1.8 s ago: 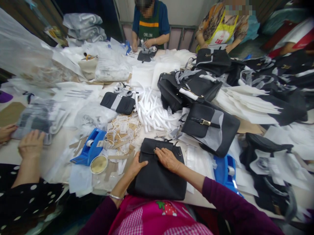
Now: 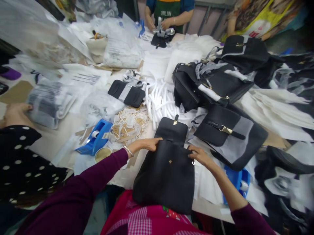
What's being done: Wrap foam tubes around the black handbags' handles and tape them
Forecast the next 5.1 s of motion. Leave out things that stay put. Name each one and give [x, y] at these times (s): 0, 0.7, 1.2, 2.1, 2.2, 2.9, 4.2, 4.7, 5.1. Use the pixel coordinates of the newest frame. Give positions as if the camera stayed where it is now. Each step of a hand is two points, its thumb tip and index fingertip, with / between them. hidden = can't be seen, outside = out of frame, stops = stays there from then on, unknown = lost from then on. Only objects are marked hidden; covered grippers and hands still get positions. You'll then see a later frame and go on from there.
black flap handbag with gold clasp: [167, 171] [167, 172] [170, 173] [159, 171] [159, 172] [159, 170] [154, 167] stops
left hand: [158, 153]/[165, 148] [149, 191]/[150, 181] [145, 195]/[148, 189] [135, 194]/[136, 186] [136, 189]/[139, 174] [146, 181]/[146, 171] [130, 188]/[133, 177] [132, 181]/[130, 179] [143, 151]/[144, 145]
right hand: [189, 155]/[190, 155] [164, 152]/[158, 152] [168, 157]/[159, 151] [151, 156]/[149, 146] [149, 155]/[146, 148] [148, 149]/[144, 152] [142, 144]/[142, 144] [142, 142]/[142, 142] [146, 141]/[144, 138]

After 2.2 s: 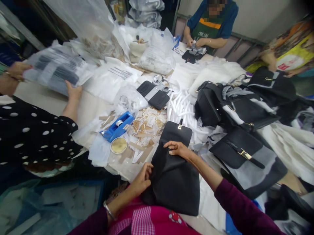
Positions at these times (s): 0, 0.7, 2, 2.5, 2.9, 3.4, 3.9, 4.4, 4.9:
black flap handbag with gold clasp: [175, 174] [175, 172] [169, 168] [167, 167] [168, 166] [169, 166] [171, 171] [176, 170] [183, 175]
left hand: [148, 184]/[153, 170] [161, 178]/[160, 169] [144, 180]/[147, 171] [147, 174]/[143, 172] [161, 150]/[160, 145] [159, 146]/[157, 143] [158, 147]/[157, 144] [171, 146]/[176, 138] [200, 160]/[192, 159]
right hand: [169, 155]/[165, 148] [166, 149]/[162, 151] [160, 143]/[160, 143] [161, 141]/[160, 142] [167, 141]/[166, 138] [198, 175]/[194, 169] [199, 177]/[199, 168] [195, 175]/[200, 168] [209, 183]/[205, 174]

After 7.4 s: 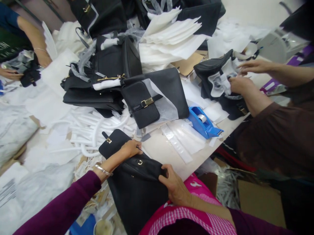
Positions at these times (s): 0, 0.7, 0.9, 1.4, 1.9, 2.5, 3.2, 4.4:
black flap handbag with gold clasp: [136, 184] [142, 177] [144, 177] [142, 180] [143, 178] [143, 174] stops
left hand: [142, 152]/[139, 150] [145, 144]/[144, 143] [145, 140]/[145, 139] [142, 152]/[144, 148] unknown
right hand: [167, 183]/[159, 182] [167, 174]/[164, 170] [168, 170]/[165, 172] [159, 165]/[153, 152] [146, 156]/[144, 147] [143, 148]/[143, 141] [137, 160]/[133, 150] [130, 164]/[130, 166]

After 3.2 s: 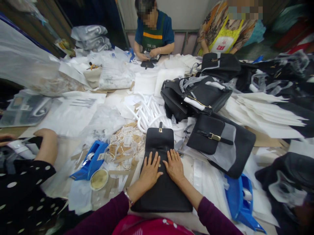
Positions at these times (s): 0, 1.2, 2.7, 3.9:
left hand: [160, 169]/[160, 157] [160, 173]/[166, 170] [147, 154]/[146, 155] [153, 156]/[151, 152]
right hand: [164, 161]/[167, 152] [163, 159]/[161, 160] [161, 158]/[155, 156] [156, 152]/[153, 149]

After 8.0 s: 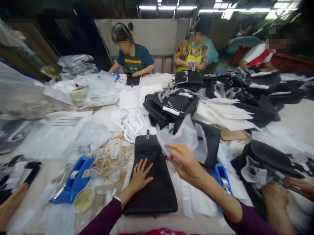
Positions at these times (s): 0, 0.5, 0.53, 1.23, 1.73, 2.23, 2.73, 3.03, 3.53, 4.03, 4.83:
black flap handbag with gold clasp: [150, 178] [147, 179] [147, 179] [147, 178] [148, 177] [149, 178] [149, 177] [149, 173] [149, 177] [146, 162] [149, 178]
translucent white protective sheet: [179, 138] [145, 168] [146, 168] [147, 169] [147, 168] [148, 169] [149, 169] [148, 169] [148, 169] [148, 167] [148, 170]
left hand: [151, 177]/[152, 166] [132, 161]/[139, 162] [130, 160]/[139, 162] unknown
right hand: [177, 159]/[174, 161] [154, 180]/[149, 182] [154, 180]/[149, 182] [150, 165]/[144, 162] [148, 164]/[144, 159] [148, 163]/[145, 158] [154, 159]/[156, 156] [155, 158]/[156, 156] [155, 159]/[155, 156] [155, 159]/[154, 158] [156, 156]/[158, 159]

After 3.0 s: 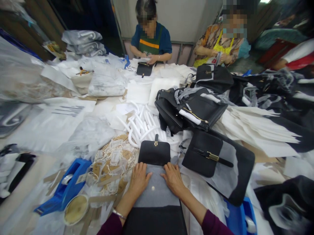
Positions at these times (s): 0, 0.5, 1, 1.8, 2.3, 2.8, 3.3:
black flap handbag with gold clasp: [154, 193] [154, 200] [152, 177] [153, 200] [154, 200] [153, 196] [154, 199]
left hand: [150, 172]/[147, 169] [152, 174]/[149, 169] [149, 175]/[148, 169] [146, 169]/[146, 170] [147, 169]/[147, 173] [146, 168]/[147, 171] [143, 168]/[144, 170]

